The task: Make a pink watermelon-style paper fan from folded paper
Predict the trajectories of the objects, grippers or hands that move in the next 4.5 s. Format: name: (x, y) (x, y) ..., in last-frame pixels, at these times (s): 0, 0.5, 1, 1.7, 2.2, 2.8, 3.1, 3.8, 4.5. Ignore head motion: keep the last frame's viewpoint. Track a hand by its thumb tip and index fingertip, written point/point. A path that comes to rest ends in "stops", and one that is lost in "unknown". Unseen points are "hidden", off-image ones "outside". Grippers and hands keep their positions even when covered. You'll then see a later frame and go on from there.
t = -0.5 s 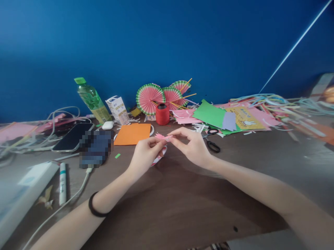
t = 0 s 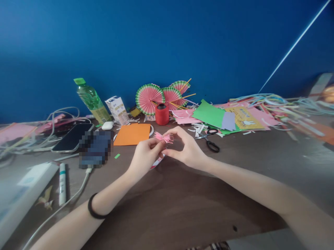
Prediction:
pink pleated paper: (165, 139) (168, 135) (168, 136) (168, 137) (168, 137) (169, 135) (171, 134) (170, 136) (166, 136)
double-sided tape roll: (157, 160) (160, 161) (160, 163) (161, 164) (161, 164) (165, 162) (164, 163) (161, 162) (159, 160)
left hand: (165, 142)/(164, 151) (169, 144)/(169, 151) (167, 143)/(170, 151) (167, 141)/(171, 151) (167, 141)/(170, 152) (169, 143)/(170, 158) (171, 145)/(175, 150) (167, 143)/(169, 151) (164, 141)/(168, 145)
right hand: (164, 151)/(165, 137) (173, 134)/(173, 132) (172, 134)/(172, 132) (171, 136)/(172, 133) (170, 139)/(171, 135) (171, 136)/(172, 134) (172, 134)/(175, 133) (171, 137)/(178, 138) (172, 139)/(173, 135)

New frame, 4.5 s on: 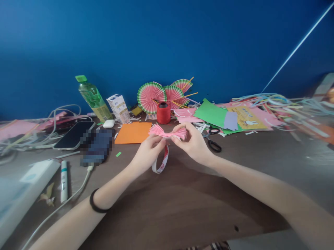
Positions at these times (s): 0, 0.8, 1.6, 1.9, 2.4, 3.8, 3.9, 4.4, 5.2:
pink pleated paper: (168, 134) (169, 135) (168, 138) (167, 143) (167, 144) (165, 140) (165, 140) (166, 140) (163, 140)
double-sided tape roll: (160, 158) hidden hidden hidden hidden hidden hidden hidden (153, 160)
left hand: (165, 140)/(170, 143) (159, 146)/(158, 149) (161, 146)/(160, 151) (163, 148)/(162, 151) (163, 151)/(162, 154) (164, 147)/(162, 153) (165, 148)/(163, 153) (163, 146)/(161, 155) (164, 140)/(160, 144)
right hand: (174, 137)/(175, 133) (173, 132)/(172, 142) (171, 135)/(169, 124) (166, 145)/(167, 152) (170, 151)/(167, 153) (169, 149)/(166, 149) (170, 150)/(166, 150) (169, 149)/(168, 149) (167, 152)/(162, 145)

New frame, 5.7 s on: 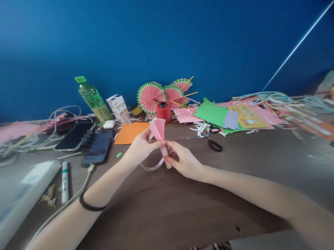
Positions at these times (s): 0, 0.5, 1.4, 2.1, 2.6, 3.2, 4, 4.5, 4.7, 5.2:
pink pleated paper: (162, 141) (163, 143) (170, 130) (170, 130) (170, 130) (170, 129) (171, 131) stops
double-sided tape roll: (152, 160) (151, 161) (161, 150) (157, 148) (157, 148) (157, 145) (157, 139) (156, 139) (152, 135) (139, 140)
white tape strip: hidden hidden hidden hidden hidden hidden hidden hidden (164, 149) (166, 131)
left hand: (165, 141)/(161, 138) (166, 144)/(160, 138) (169, 151)/(173, 132) (168, 148)/(160, 147) (159, 144)/(163, 153) (155, 142)/(151, 150) (156, 142)/(158, 148) (154, 140)/(153, 148) (147, 132)/(148, 142) (147, 143)/(143, 146)
right hand: (166, 157)/(160, 147) (164, 162)/(164, 147) (166, 141)/(167, 142) (172, 135)/(176, 136) (174, 134)/(180, 137) (172, 146)/(178, 150) (169, 148)/(175, 149) (173, 142)/(180, 146) (174, 141)/(181, 145) (180, 143)/(174, 121)

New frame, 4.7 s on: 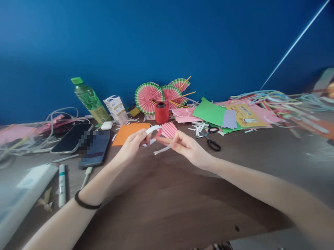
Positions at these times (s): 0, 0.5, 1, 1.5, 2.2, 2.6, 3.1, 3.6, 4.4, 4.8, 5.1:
pink pleated paper: (170, 131) (172, 132) (161, 143) (165, 152) (169, 138) stops
double-sided tape roll: (150, 135) (137, 141) (136, 142) stops
white tape strip: (162, 150) (164, 132) (166, 120) (169, 126) (170, 137) (171, 140) (171, 139) stops
left hand: (146, 133)/(146, 143) (146, 144)/(142, 146) (155, 143)/(151, 129) (162, 159)/(163, 158) (171, 153)/(169, 146) (170, 157)/(170, 145) (171, 159)/(170, 145) (171, 159)/(170, 146) (172, 158)/(171, 145) (172, 153)/(169, 145) (172, 154)/(170, 146)
right hand: (172, 142)/(179, 145) (178, 143)/(172, 121) (180, 140)/(169, 124) (179, 144)/(167, 128) (170, 148)/(173, 139) (170, 147)/(172, 140) (169, 149)/(171, 142) (169, 149)/(172, 142) (170, 149)/(171, 144) (170, 148)/(170, 146) (172, 140)/(173, 143)

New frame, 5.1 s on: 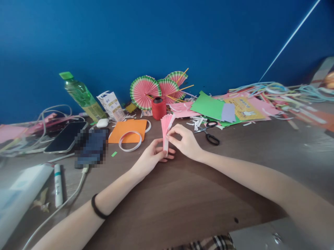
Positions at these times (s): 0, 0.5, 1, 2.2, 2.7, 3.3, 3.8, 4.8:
pink pleated paper: (166, 133) (167, 134) (167, 134) (160, 129) stops
white tape strip: (168, 133) (168, 132) (169, 132) (162, 128) stops
left hand: (170, 151)/(168, 143) (171, 151)/(170, 142) (171, 152)/(170, 143) (168, 150)/(163, 135) (167, 150)/(161, 133) (167, 150)/(163, 137) (168, 151)/(165, 137) (168, 151)/(165, 138)
right hand: (169, 136)/(170, 139) (168, 139)/(171, 141) (169, 139)/(170, 131) (166, 144)/(164, 146) (166, 147)/(162, 150) stops

